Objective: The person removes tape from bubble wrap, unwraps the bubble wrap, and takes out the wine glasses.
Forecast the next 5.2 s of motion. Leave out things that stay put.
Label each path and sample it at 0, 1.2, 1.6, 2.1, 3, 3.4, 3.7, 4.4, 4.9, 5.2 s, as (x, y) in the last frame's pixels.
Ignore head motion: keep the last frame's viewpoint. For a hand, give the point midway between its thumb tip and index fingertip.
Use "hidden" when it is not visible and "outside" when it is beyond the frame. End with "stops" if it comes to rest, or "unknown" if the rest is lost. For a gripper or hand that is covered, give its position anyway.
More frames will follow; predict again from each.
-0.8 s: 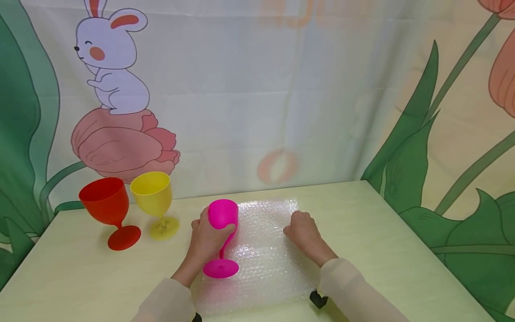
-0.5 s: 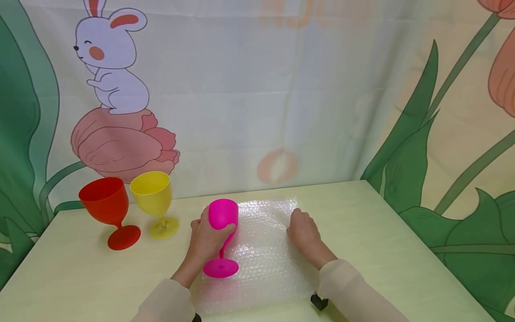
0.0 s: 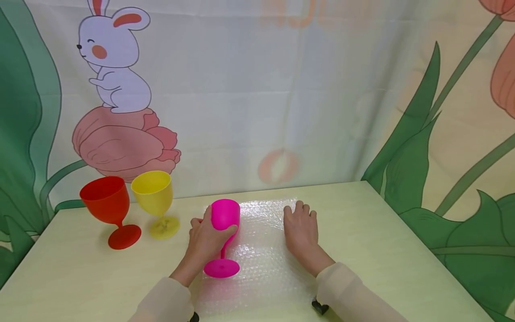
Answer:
pink plastic wine glass: (224, 233) (218, 232) (217, 233) (214, 232) (206, 232) (201, 231) (199, 232) (180, 237) (159, 237) (143, 237)
left hand: (221, 211) (214, 215) (211, 209) (212, 214) (204, 213) (200, 213) (199, 217) (180, 219) (162, 222) (150, 223)
right hand: (282, 215) (253, 238) stops

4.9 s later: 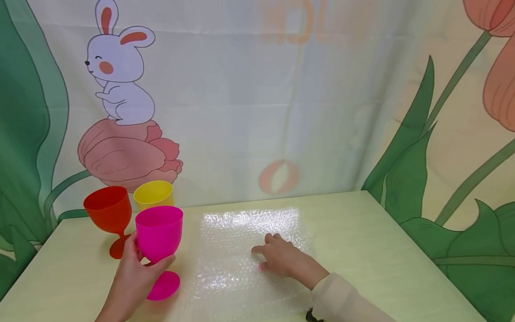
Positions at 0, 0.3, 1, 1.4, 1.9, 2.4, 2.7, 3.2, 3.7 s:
pink plastic wine glass: (160, 247) (144, 247) (124, 247) stops
left hand: (163, 231) (151, 233) (133, 234) (133, 234) (133, 235) (133, 235) (140, 240) (137, 261) unknown

